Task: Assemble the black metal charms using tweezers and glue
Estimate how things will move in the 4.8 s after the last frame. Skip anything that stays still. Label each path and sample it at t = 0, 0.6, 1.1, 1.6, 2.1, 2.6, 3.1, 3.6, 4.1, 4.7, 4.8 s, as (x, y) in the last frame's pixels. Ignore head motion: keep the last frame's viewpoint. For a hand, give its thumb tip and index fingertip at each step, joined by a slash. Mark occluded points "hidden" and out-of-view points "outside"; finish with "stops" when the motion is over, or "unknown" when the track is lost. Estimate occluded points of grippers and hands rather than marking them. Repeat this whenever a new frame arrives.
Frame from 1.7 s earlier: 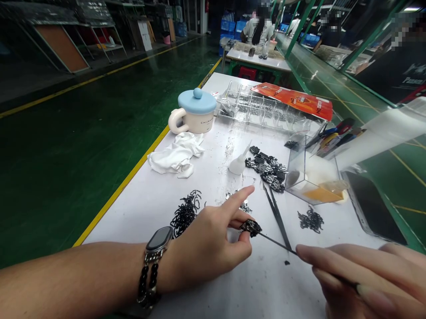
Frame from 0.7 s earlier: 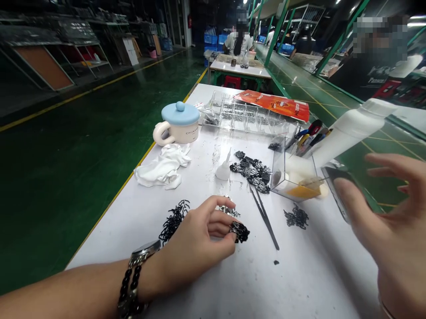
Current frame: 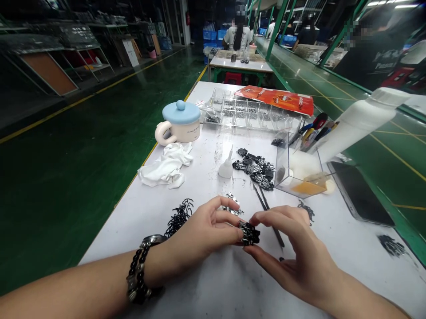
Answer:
black metal charm: (249, 234) (248, 235) (249, 231) (257, 274) (253, 293) (249, 314) (260, 280) (261, 283) (261, 287) (260, 299) (258, 298)
small curved black metal piece: hidden hidden hidden hidden hidden (213, 194) (272, 268) (262, 264) (260, 267) hidden hidden
left hand: (247, 232)/(240, 210) (245, 237)/(235, 215) (245, 229)/(238, 211) (258, 307)/(242, 245) unknown
right hand: (256, 243)/(257, 220) (257, 245)/(257, 222) (259, 239)/(262, 216) (272, 236)/(265, 220) (192, 217)/(190, 220) (220, 197)/(215, 199) (283, 255)/(280, 265) (270, 260)/(272, 272) (269, 262)/(270, 273) (265, 291)/(252, 277) (264, 302)/(248, 284)

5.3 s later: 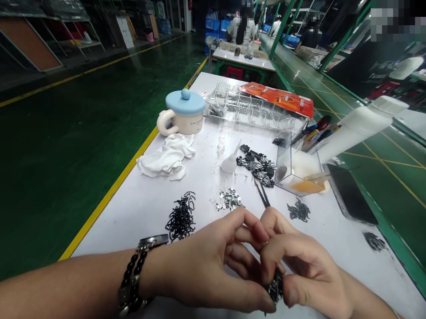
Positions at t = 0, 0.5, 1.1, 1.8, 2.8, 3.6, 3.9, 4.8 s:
black metal charm: (276, 286) (274, 286) (274, 294) (277, 286) (265, 251) (261, 230) (263, 230) (260, 228)
tiny black metal piece: hidden hidden hidden hidden (308, 214) (279, 243) (273, 232) (269, 227)
left hand: outside/(265, 246) outside/(264, 247) (279, 308)/(266, 248) (280, 289)/(269, 243) (269, 247)/(265, 230) (262, 228)/(258, 217) (263, 224)/(258, 218) (259, 223)/(250, 219)
right hand: (286, 307)/(267, 284) (281, 296)/(266, 281) (281, 287)/(280, 286) (288, 284)/(280, 261) (317, 221)/(317, 226) (282, 239)/(285, 245) (281, 235)/(279, 241) (276, 234)/(269, 224)

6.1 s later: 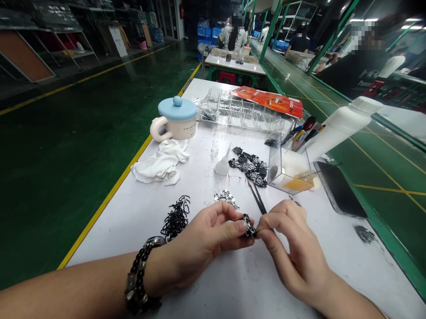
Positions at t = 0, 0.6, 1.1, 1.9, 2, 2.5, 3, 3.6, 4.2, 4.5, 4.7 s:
black metal charm: (248, 227) (247, 226) (247, 225) (248, 228) (248, 227) (253, 232) (250, 243) (247, 249) (247, 240) (244, 241) (242, 239)
left hand: (249, 221)/(239, 220) (249, 222)/(237, 221) (248, 221)/(236, 220) (249, 222)/(236, 221) (248, 222)/(236, 220) (249, 222)/(242, 218) (244, 254)/(261, 236) (236, 244)/(249, 245) (253, 258)/(250, 246) (248, 249)/(247, 242) (244, 244)/(247, 239)
right hand: (268, 229)/(264, 236) (266, 230)/(261, 238) (265, 232)/(261, 238) (266, 236)/(261, 239) (266, 239)/(258, 237) (260, 239)/(253, 219) (257, 246)/(248, 231) (254, 247)/(243, 242) (254, 244)/(256, 250) (249, 236)/(260, 252) (247, 234)/(258, 251)

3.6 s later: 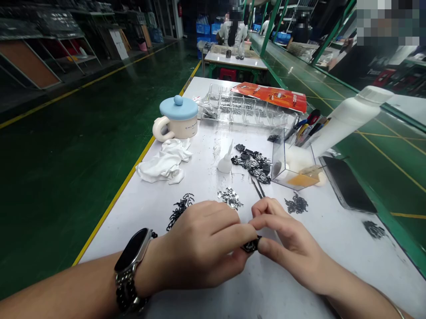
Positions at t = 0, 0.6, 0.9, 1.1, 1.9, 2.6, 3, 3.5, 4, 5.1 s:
black metal charm: (251, 245) (251, 235) (247, 237) (246, 235) (245, 241) (247, 238) (247, 238) (247, 239) (246, 238) hidden
small translucent glue bottle: (225, 163) (225, 163) (225, 163) (225, 163) (234, 157) (302, 210) (300, 211) (302, 213) (304, 222) (215, 164)
left hand: (240, 240)/(253, 240) (257, 252)/(254, 242) (251, 244)/(251, 238) (247, 239)/(250, 234) (245, 244)/(247, 246) (248, 240)/(250, 245) stops
right hand: (258, 242)/(247, 238) (257, 239)/(259, 245) (253, 231)/(264, 247) (250, 229)/(262, 246) (229, 163)/(242, 162) (292, 202)/(303, 216) (294, 206)/(300, 216) (297, 205)/(302, 216) (299, 218)/(303, 230) (217, 166)/(219, 149)

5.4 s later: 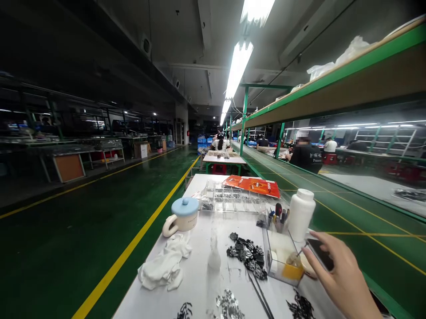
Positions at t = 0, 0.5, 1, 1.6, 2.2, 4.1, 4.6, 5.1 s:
thin dark applicator stick: (301, 262) (301, 269) (302, 277) (278, 313) outside hidden hidden hidden

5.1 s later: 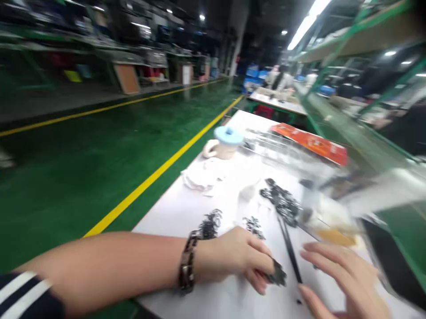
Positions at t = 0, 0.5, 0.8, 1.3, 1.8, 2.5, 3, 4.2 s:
black metal charm: (277, 274) (284, 268) stops
left hand: (278, 273)/(281, 275) (281, 270)/(286, 273) (281, 272)/(286, 274) (284, 270)/(285, 272) (285, 269)/(286, 271) (286, 269)/(287, 274) (280, 266)/(282, 270) (282, 263)/(284, 268)

